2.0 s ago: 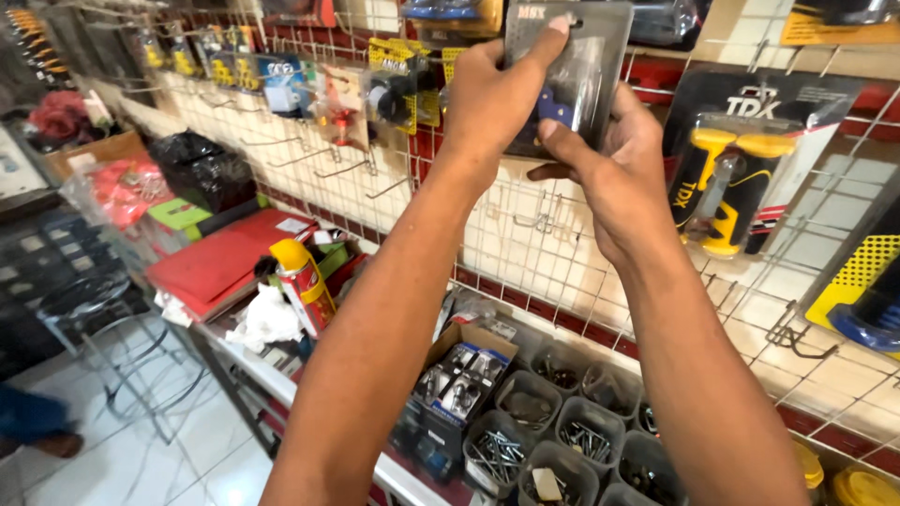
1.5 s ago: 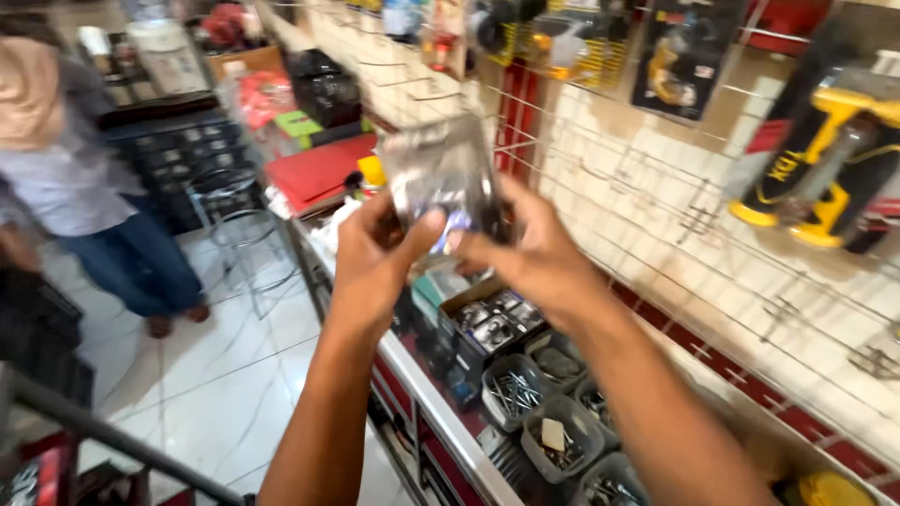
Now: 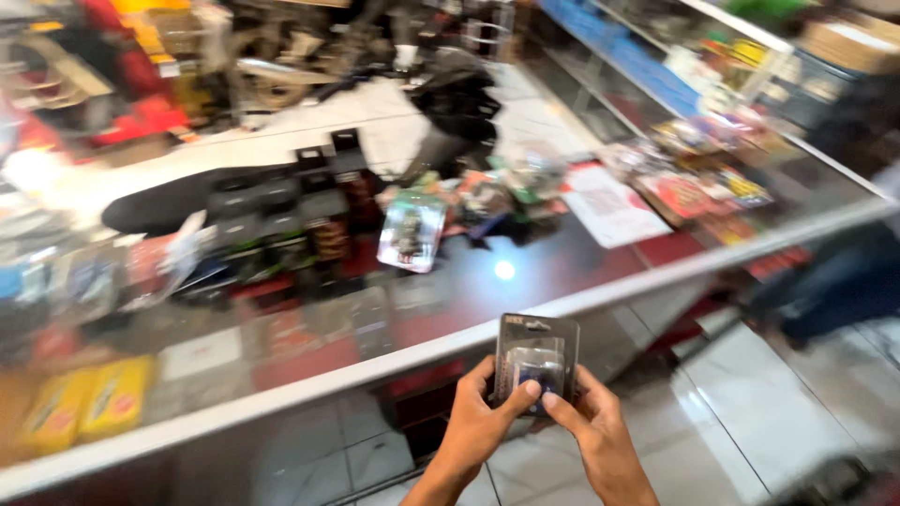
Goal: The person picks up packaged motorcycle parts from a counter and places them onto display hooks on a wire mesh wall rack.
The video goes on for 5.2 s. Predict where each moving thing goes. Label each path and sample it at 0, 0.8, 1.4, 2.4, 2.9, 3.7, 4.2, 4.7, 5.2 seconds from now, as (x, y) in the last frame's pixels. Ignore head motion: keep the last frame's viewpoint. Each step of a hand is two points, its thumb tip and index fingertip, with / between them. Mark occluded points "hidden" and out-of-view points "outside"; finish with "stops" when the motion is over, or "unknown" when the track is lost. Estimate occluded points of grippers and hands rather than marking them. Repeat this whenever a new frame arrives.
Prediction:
grey blister pack with blue part: (536, 364) (315, 498) outside outside outside outside outside outside outside
left hand: (537, 388)/(531, 368) outside/(223, 463) outside outside outside outside outside outside outside
right hand: (548, 395)/(540, 371) (358, 482)/(329, 463) outside outside outside outside outside outside outside

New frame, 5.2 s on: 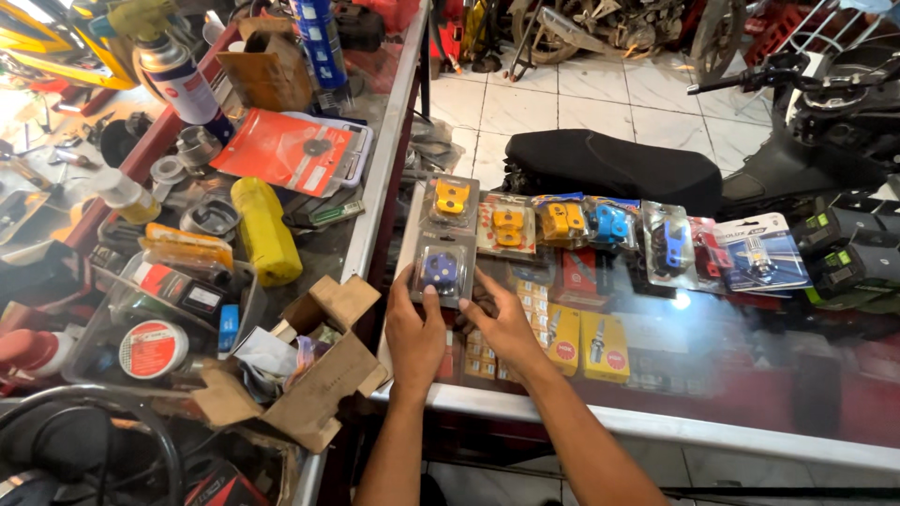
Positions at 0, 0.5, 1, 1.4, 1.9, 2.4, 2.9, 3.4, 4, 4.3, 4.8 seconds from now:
left hand: (429, 288)/(410, 266) (483, 339)/(456, 314) outside/(867, 481) outside outside outside unknown
right hand: (459, 304)/(465, 266) (554, 377)/(558, 335) outside outside outside outside unknown

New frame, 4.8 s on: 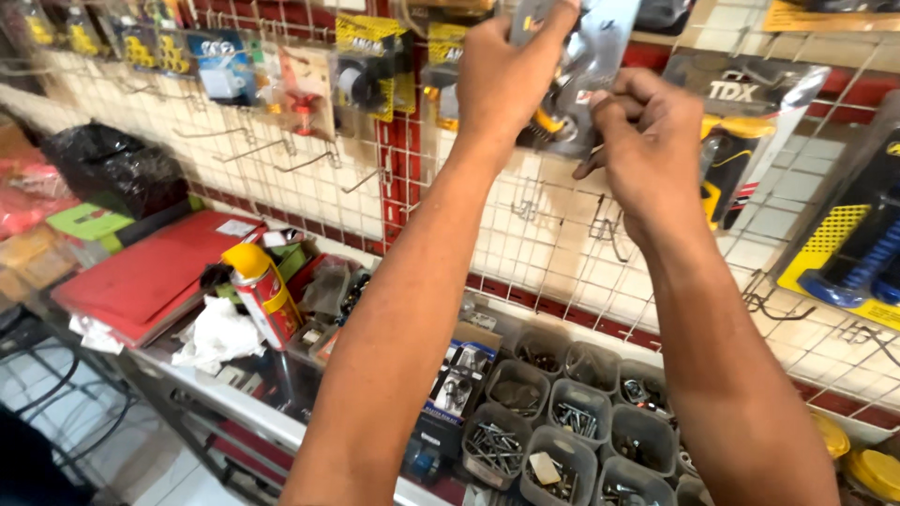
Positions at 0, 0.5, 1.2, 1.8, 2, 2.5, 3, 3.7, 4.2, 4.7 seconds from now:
black blister pack with gold hook: (570, 77) (511, 159) outside outside outside hidden hidden hidden hidden hidden
left hand: (572, 4)/(558, 51) (505, 175)/(504, 165) outside outside outside unknown
right hand: (593, 95)/(580, 100) (549, 181)/(544, 184) outside outside outside unknown

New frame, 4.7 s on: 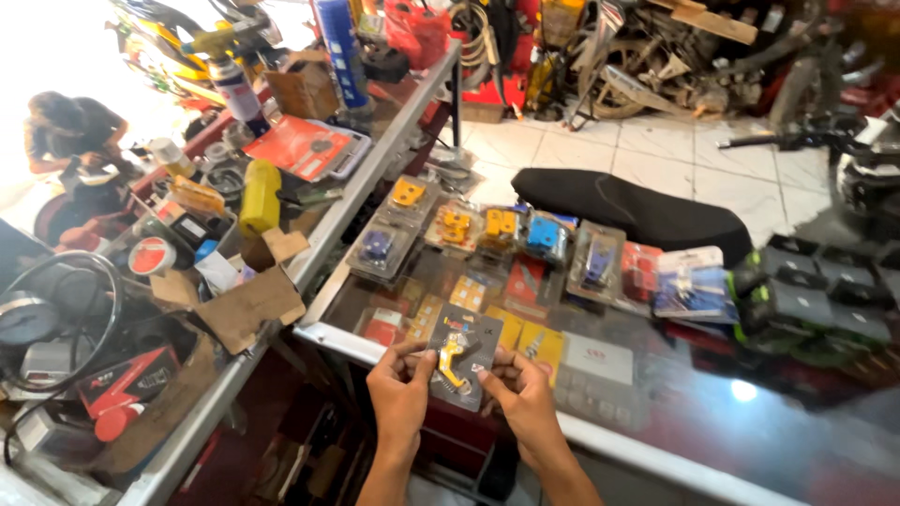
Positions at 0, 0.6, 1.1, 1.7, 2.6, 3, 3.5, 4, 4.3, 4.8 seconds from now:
black blister pack with gold hook: (461, 356) (379, 234) (372, 230) (370, 230) hidden hidden hidden hidden hidden hidden
left hand: (433, 351)/(429, 342) (396, 274)/(346, 227) (391, 263)/(342, 218) (391, 275)/(333, 226) (548, 397)/(556, 364) outside outside outside outside unknown
right hand: (481, 370)/(482, 362) (401, 247)/(403, 245) (391, 243)/(398, 241) (407, 260)/(422, 253) (569, 394)/(578, 385) outside outside outside outside unknown

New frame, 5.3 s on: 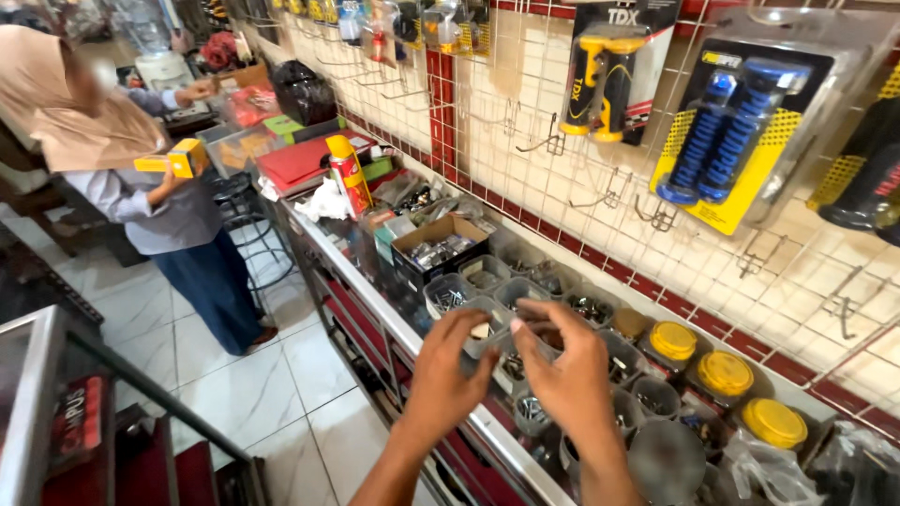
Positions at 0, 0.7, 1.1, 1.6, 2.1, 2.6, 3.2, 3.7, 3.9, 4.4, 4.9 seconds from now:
yellow ANOM blister pack with gold part: (461, 31) (461, 31) (461, 31) (461, 17) (455, 21) (421, 18) outside (404, 88) (401, 180) (379, 314) (332, 414)
left hand: (497, 352)/(488, 319) (376, 36)/(370, 12) outside outside outside outside outside (356, 93)/(375, 84) (365, 177)/(374, 168) (364, 319)/(363, 308) (333, 427)/(325, 419)
right hand: (516, 326)/(520, 302) (450, 94)/(459, 79) (457, 38)/(468, 20) (431, 25)/(474, 6) (424, 36)/(454, 15) (391, 31)/(414, 5) (370, 11)/outside (374, 99)/(392, 77) (372, 182)/(390, 162) (372, 312)/(383, 301) (333, 412)/(335, 398)

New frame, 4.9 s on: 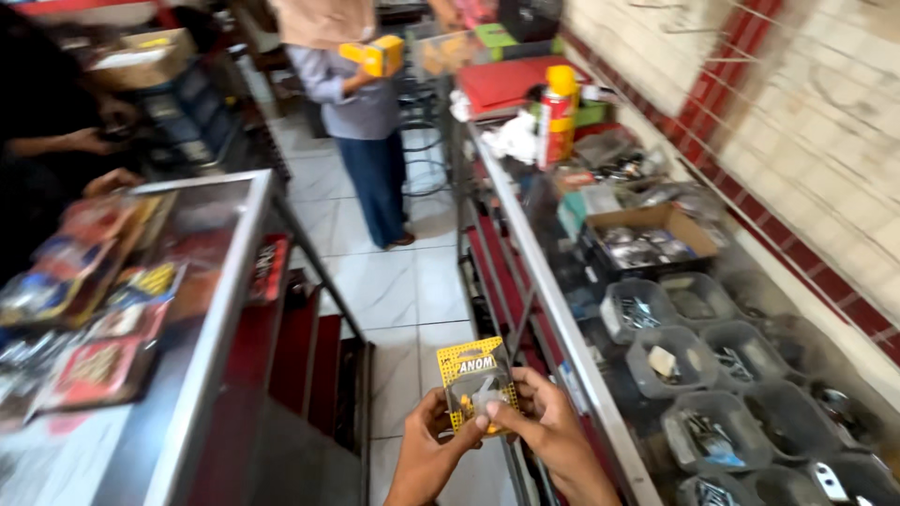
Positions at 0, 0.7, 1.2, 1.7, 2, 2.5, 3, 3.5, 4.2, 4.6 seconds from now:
yellow ANOM blister pack with gold part: (478, 387) outside outside hidden hidden hidden hidden hidden hidden hidden
left hand: (484, 416)/(474, 396) outside unknown
right hand: (491, 403)/(492, 381) outside outside unknown

